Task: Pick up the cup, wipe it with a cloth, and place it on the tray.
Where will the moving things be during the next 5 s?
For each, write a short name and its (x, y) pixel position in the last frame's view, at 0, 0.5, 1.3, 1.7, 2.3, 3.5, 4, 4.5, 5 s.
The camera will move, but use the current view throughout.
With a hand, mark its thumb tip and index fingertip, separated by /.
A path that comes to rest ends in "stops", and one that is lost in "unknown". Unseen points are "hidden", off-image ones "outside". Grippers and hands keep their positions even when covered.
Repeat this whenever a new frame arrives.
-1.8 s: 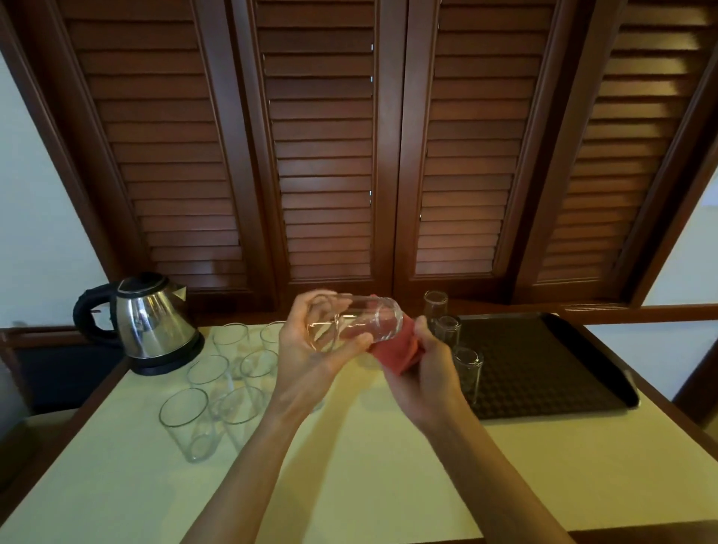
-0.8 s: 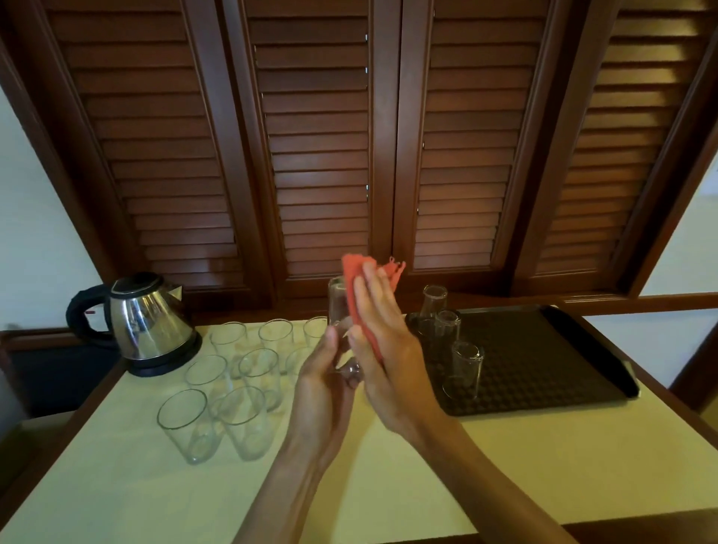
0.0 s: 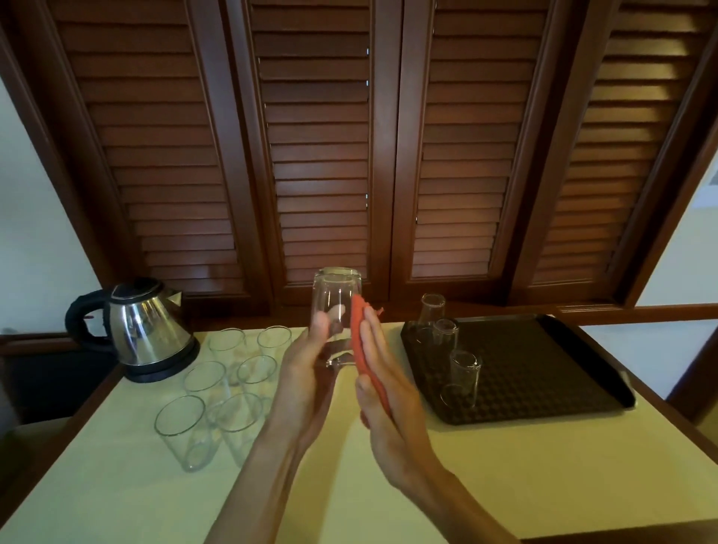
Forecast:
clear drinking glass: (338, 314) (361, 319) (357, 326) (347, 309) (358, 330) (355, 344) (324, 330) (347, 324) (348, 327)
red cloth: (362, 342) (385, 305) (382, 307) (372, 335) (380, 305) (374, 314) (347, 339) (355, 371) (362, 359)
left hand: (330, 310)/(357, 307) (363, 312)/(362, 296) (340, 318)/(365, 306) (342, 301)/(358, 288) (348, 314)/(373, 306) (331, 326)/(365, 318) (323, 321)/(353, 315) (331, 319)/(349, 323) (352, 338)/(349, 325)
right hand: (356, 365)/(360, 315) (386, 304)/(393, 266) (378, 327)/(384, 282) (370, 343)/(375, 296) (377, 320)/(382, 274) (370, 328)/(376, 287) (344, 360)/(336, 314) (337, 415)/(341, 357) (350, 403)/(328, 340)

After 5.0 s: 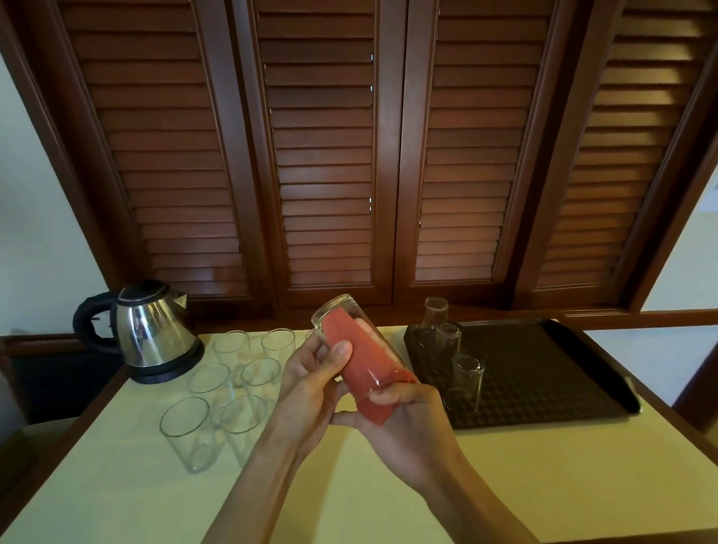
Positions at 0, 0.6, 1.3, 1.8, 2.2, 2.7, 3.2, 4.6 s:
clear drinking glass: (351, 331) (339, 336) (324, 333) (322, 382) (357, 371) (490, 314) (491, 302) (482, 321)
red cloth: (366, 362) (367, 380) (348, 356) (370, 351) (429, 359) (535, 375) (522, 398) (522, 398)
left hand: (355, 342)/(353, 329) (340, 341)/(342, 322) (315, 323)/(351, 313) (355, 403)/(345, 350) (386, 391)/(371, 337) (504, 330)/(483, 306) (499, 312)/(476, 283) (488, 332)/(469, 302)
right hand: (353, 406)/(332, 343) (368, 418)/(354, 369) (324, 383)/(343, 313) (370, 346)/(346, 324) (457, 337)/(433, 339) (529, 388)/(516, 364) (508, 430)/(496, 407) (505, 429)/(494, 407)

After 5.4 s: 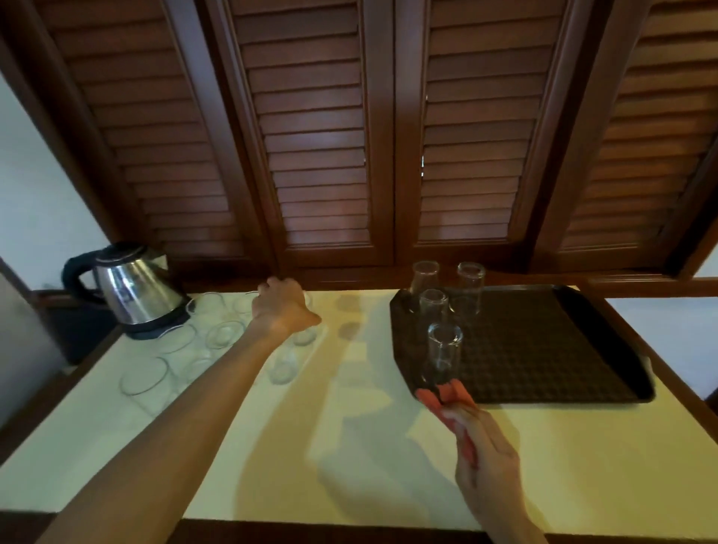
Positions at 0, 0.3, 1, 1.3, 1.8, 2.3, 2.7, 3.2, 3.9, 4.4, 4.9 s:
clear drinking glass: (280, 357) (276, 353) (279, 304) (279, 283) (281, 307) (262, 310) (259, 314) (272, 300) (302, 309) (284, 294) (295, 304)
red cloth: (451, 408) (368, 426) (358, 307) (290, 314) (301, 286) (286, 314) (276, 304) (286, 313) (320, 293) (297, 320) (313, 283)
left hand: (319, 321)/(288, 292) (281, 368)/(263, 337) (277, 294)/(285, 269) (269, 263)/(316, 274) (282, 277)/(324, 271) (241, 275)/(296, 277) (235, 278)/(295, 282) (262, 269)/(315, 280) (281, 283)/(329, 284) (272, 280)/(322, 277) (280, 280)/(328, 273)
right hand: (456, 423)/(442, 411) (367, 438)/(357, 422) (355, 309)/(361, 283) (269, 351)/(274, 295) (275, 317)/(298, 257) (262, 333)/(296, 275) (245, 324)/(279, 266) (270, 337)/(277, 279) (297, 305)/(333, 249) (278, 352)/(292, 291) (286, 297)/(318, 243)

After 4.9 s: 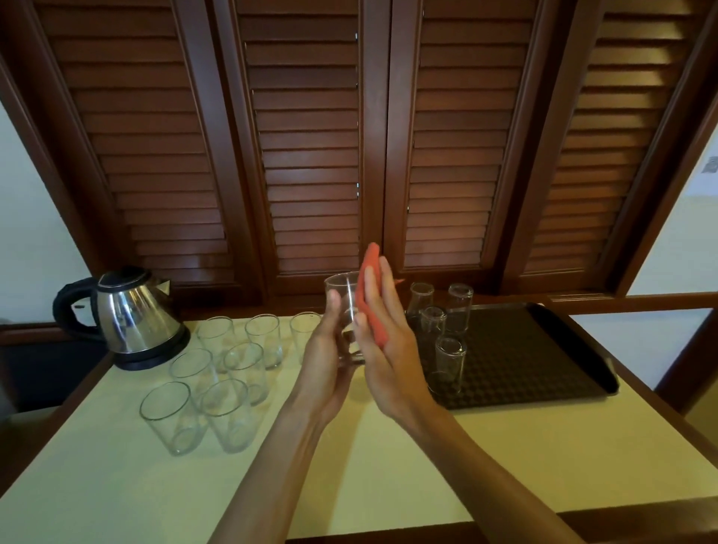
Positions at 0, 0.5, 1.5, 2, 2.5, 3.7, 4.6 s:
clear drinking glass: (347, 315) (339, 298) (348, 317) (343, 322) (348, 329) (342, 316) (352, 314)
red cloth: (371, 294) (360, 324) (366, 340) (366, 308) (373, 326) (366, 340) (370, 301)
left hand: (334, 294)/(367, 289) (320, 279)/(361, 284) (328, 304)/(355, 300) (327, 312)/(363, 304) (325, 308)/(349, 293) (328, 292)/(360, 294) (351, 296)/(376, 294)
right hand: (355, 305)/(370, 261) (346, 345)/(353, 294) (353, 364)/(357, 312) (355, 328)/(365, 280) (360, 341)/(376, 292) (357, 361)/(364, 309) (354, 316)/(361, 278)

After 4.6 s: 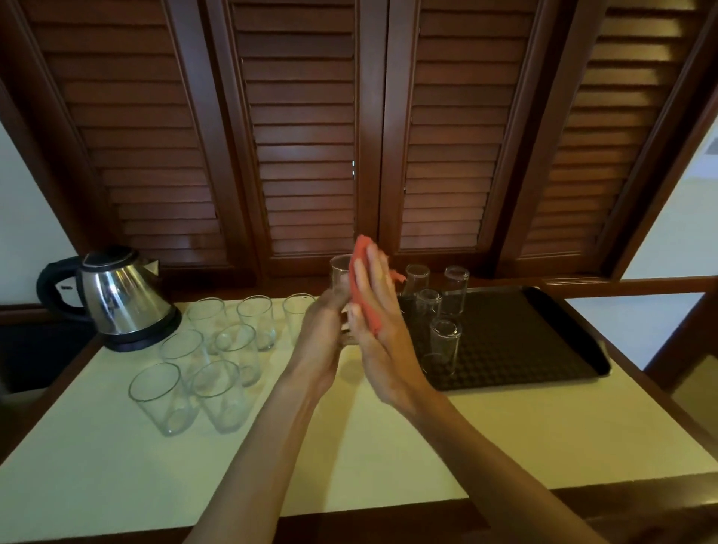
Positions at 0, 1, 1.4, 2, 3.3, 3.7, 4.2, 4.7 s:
clear drinking glass: (346, 295) (342, 302) (337, 288) (342, 306) (348, 311) (334, 300) (336, 314) (341, 320)
red cloth: (363, 280) (367, 291) (365, 318) (365, 297) (392, 321) (362, 304) (369, 319) (376, 316)
left hand: (345, 276)/(371, 274) (325, 281)/(361, 280) (329, 267)/(349, 270) (335, 271)/(367, 270) (370, 333)/(339, 276) (363, 319)/(346, 265) (346, 331)/(361, 274) (346, 337)/(367, 283)
right hand: (346, 296)/(354, 258) (355, 306)/(364, 257) (359, 324)/(363, 276) (353, 313)/(364, 265) (413, 292)/(383, 297) (343, 331)/(336, 284) (355, 362)/(331, 324) (371, 366)/(333, 325)

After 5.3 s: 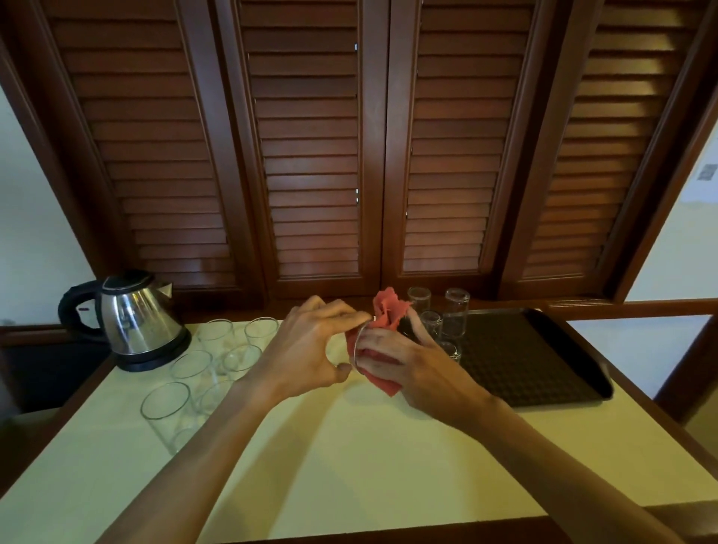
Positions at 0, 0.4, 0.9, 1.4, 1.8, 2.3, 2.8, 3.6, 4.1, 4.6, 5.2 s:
clear drinking glass: (342, 347) (343, 347) (341, 345) (360, 343) (335, 322) (353, 327) (348, 341) (342, 324) (345, 326) (357, 308) (346, 317)
red cloth: (378, 339) (373, 352) (371, 348) (385, 305) (362, 335) (382, 329) (389, 314) (373, 326) (375, 313) (368, 364) (396, 302)
left hand: (353, 366)/(369, 311) (349, 360)/(368, 309) (356, 358)/(367, 309) (357, 318)/(373, 308) (345, 286)/(352, 298) (362, 308)/(357, 302) (383, 360)/(370, 329) (347, 300)/(371, 299) (345, 304)/(368, 304) (363, 297)/(337, 271) (362, 342)/(336, 306)
right hand: (389, 379)/(352, 355) (373, 394)/(347, 349) (368, 383)/(344, 352) (361, 316)/(383, 265) (344, 353)/(362, 302) (363, 327)/(369, 296) (384, 307)/(365, 286) (354, 340)/(357, 303) (360, 325)/(368, 286) (384, 333)/(354, 327) (410, 275)/(391, 269)

